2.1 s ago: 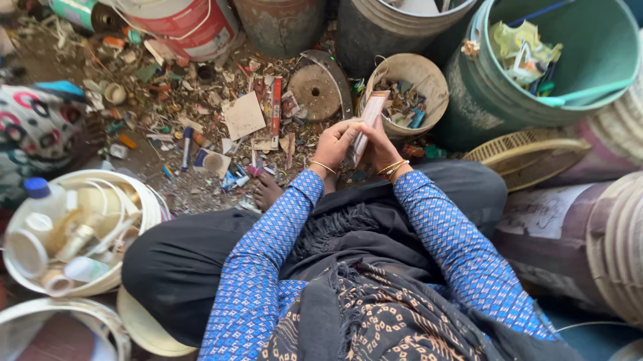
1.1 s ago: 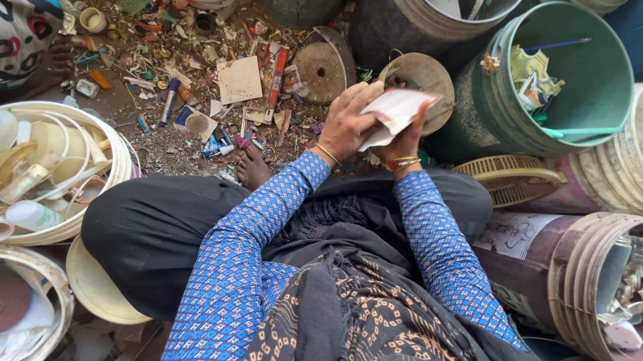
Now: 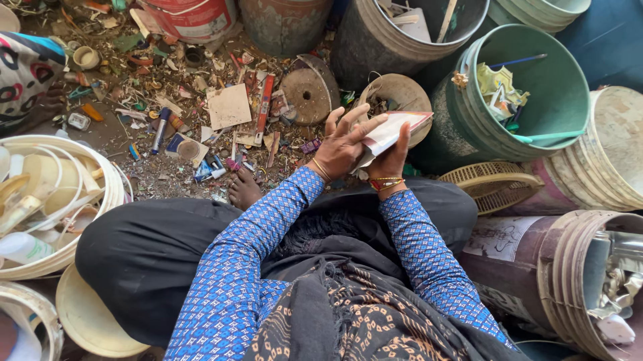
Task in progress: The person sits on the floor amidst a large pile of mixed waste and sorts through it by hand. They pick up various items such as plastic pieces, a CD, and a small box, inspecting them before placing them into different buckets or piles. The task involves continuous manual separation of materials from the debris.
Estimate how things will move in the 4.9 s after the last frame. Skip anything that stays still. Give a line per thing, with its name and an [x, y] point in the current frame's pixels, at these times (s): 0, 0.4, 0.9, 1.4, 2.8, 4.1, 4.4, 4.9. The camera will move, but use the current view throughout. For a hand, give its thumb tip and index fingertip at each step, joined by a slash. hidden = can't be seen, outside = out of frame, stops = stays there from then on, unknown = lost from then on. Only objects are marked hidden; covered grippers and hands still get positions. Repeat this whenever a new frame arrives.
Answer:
maroon cardboard CD cover: [394, 133] [392, 129] [387, 128] [321, 166] [321, 166] [321, 166] [289, 132] [279, 140]
blue CD: hidden hidden [295, 102] [316, 127] [333, 139] [278, 117] [272, 96] [256, 111]
thin clear plastic CD sleeve: hidden hidden [293, 90] [317, 116] [336, 136] [355, 119] [316, 142] [310, 152]
left hand: [371, 145]/[372, 139] [366, 146]/[361, 141] [278, 101]/[277, 100] [298, 123]/[297, 116] [317, 138]/[314, 131] [252, 121]/[268, 115] [255, 92]/[257, 93] [237, 109]/[237, 112]
right hand: [411, 126]/[379, 111] [417, 117]/[391, 109] [414, 114]/[406, 105] [334, 137]/[331, 135] [355, 130]/[348, 132] [340, 118]/[354, 115] [315, 125]/[307, 126] [299, 145]/[302, 145]

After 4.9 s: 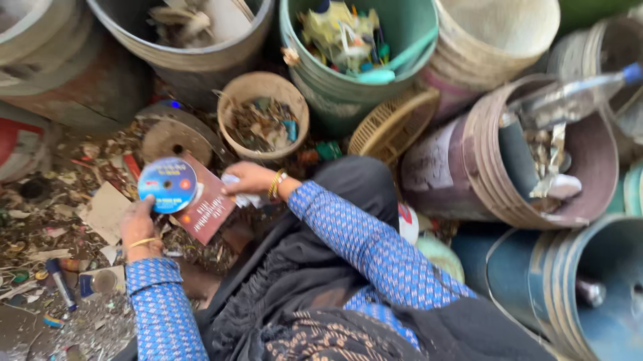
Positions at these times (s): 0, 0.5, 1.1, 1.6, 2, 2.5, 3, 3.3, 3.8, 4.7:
maroon cardboard CD cover: [204, 201] [213, 200] [431, 121] hidden hidden hidden hidden hidden hidden hidden
blue CD: [167, 185] [135, 202] [182, 183] [184, 176] [185, 168] [416, 118] hidden hidden hidden hidden
thin clear plastic CD sleeve: [241, 192] [254, 199] [451, 187] outside [555, 198] [433, 183] [607, 202] [548, 158] [308, 140] outside
left hand: [146, 197]/[149, 199] [115, 213]/[121, 208] [221, 175]/[221, 174] [209, 170]/[209, 170] [193, 167]/[193, 166] [245, 174]/[251, 166] [195, 168]/[201, 163] [172, 174]/[177, 167] [193, 208]/[195, 204] outside
right hand: [224, 195]/[229, 189] [239, 194]/[244, 189] [448, 161]/[448, 154] outside [602, 198]/[594, 182] [438, 154]/[429, 156] outside [569, 160]/[605, 152] [317, 135]/[315, 125] [253, 211]/[246, 197]

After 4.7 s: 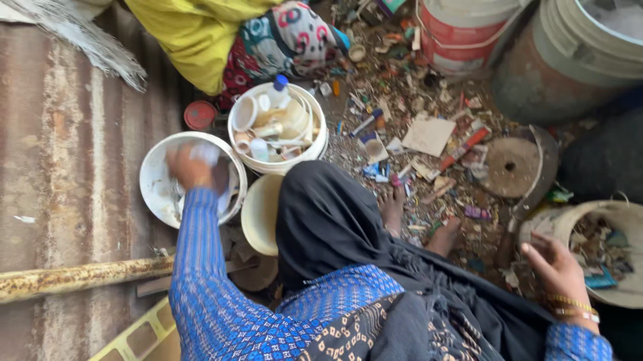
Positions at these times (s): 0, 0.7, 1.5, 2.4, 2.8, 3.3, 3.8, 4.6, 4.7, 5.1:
thin clear plastic CD sleeve: [204, 155] [197, 177] [237, 207] stops
flat white plastic case: hidden hidden hidden [466, 126] [538, 204] [543, 206] [535, 201] [519, 211] [518, 212] [519, 217]
worn printed paper wrapper: hidden hidden hidden [474, 118] [542, 200] [545, 210] [533, 206] [517, 217] stops
left hand: [200, 155]/[199, 153] [240, 186]/[227, 178] [436, 171]/[428, 161] [464, 132]/[453, 120] [536, 206]/[535, 194] [530, 234]/[560, 193] [517, 191]/[521, 178] [514, 177]/[518, 168] [517, 179]/[525, 165] [533, 201]/[520, 188]
right hand: [526, 249]/[532, 235] [532, 247]/[542, 237] [530, 231]/[536, 216] [514, 232]/[523, 206] [525, 228]/[536, 201] [549, 212]/[534, 207] [556, 214]/[538, 211] [536, 225]/[542, 220] stops

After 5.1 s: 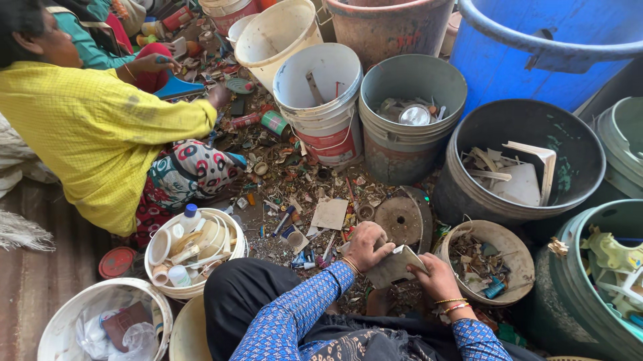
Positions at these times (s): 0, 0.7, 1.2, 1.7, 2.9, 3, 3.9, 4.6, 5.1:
flat white plastic case: [394, 264] [389, 263] [348, 261] [348, 255] [345, 246] [350, 236] [392, 268] [391, 273] [395, 257]
worn printed paper wrapper: [395, 268] [394, 267] [389, 278] [384, 289] [388, 268] [389, 273] [408, 273] [396, 237] [388, 222]
left hand: [394, 247]/[384, 240] [395, 244]/[392, 242] [403, 257]/[390, 261] [406, 242]/[396, 248] [404, 223]/[396, 226] [414, 226]/[403, 226] [410, 293]/[413, 249] [382, 242]/[376, 240] [354, 228]/[351, 227]
right hand: [409, 268]/[413, 265] [408, 267]/[412, 265] [405, 275]/[407, 264] [396, 276]/[409, 281] [403, 271]/[415, 277] [406, 264]/[418, 276] [407, 262]/[414, 271] [394, 275]/[395, 289] [395, 273]/[395, 289]

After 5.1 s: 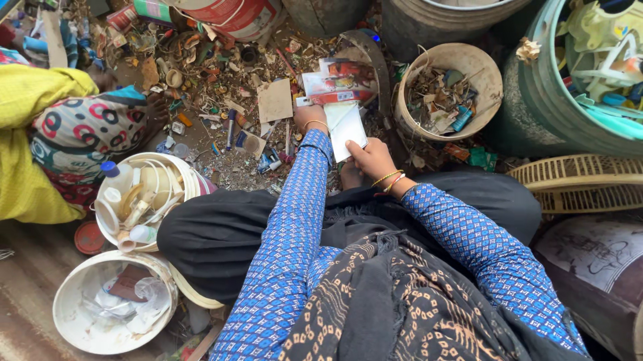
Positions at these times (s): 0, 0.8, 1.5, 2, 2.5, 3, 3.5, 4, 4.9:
flat white plastic case: [346, 128] [354, 78] [350, 126] [355, 136] [351, 115] [368, 110] [376, 126] [351, 97] [359, 107]
worn printed paper wrapper: [338, 82] [242, 134] [378, 167] stops
left hand: [304, 104]/[300, 105] [222, 109]/[224, 112] [339, 119]/[336, 117] [346, 116]/[348, 118] [336, 105]/[340, 103] [365, 126]/[362, 122] [385, 153]/[375, 163] [356, 116]/[352, 129] [374, 136]/[367, 140]
right hand: [350, 146]/[355, 161] [390, 113]/[388, 130] [372, 129]/[377, 114] [379, 115]/[376, 120] [369, 128]/[366, 118] [384, 112]/[398, 121] [390, 109]/[389, 124] [363, 154]/[383, 89] [377, 163]/[370, 103]

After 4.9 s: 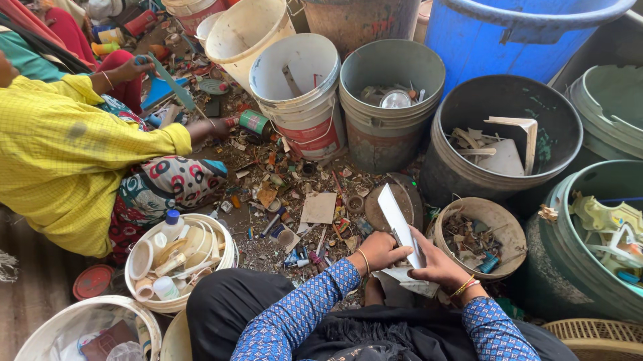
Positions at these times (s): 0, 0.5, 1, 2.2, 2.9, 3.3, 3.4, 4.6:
flat white plastic case: [401, 225] [400, 226] [400, 229] [404, 243] [390, 261] [390, 262] [390, 262] [403, 263]
left hand: [410, 250]/[402, 255] [411, 254]/[402, 257] [414, 257]/[404, 267] [398, 229]/[398, 229] [392, 238]/[393, 244] [387, 239]/[390, 245] [388, 240]/[390, 245] [395, 234]/[405, 235]
right hand: [411, 273]/[409, 224] [412, 276]/[409, 226] [413, 282]/[402, 235] [426, 233]/[421, 231] [407, 243]/[414, 244] [402, 244]/[409, 247] [401, 244]/[410, 247] [416, 237]/[420, 236]

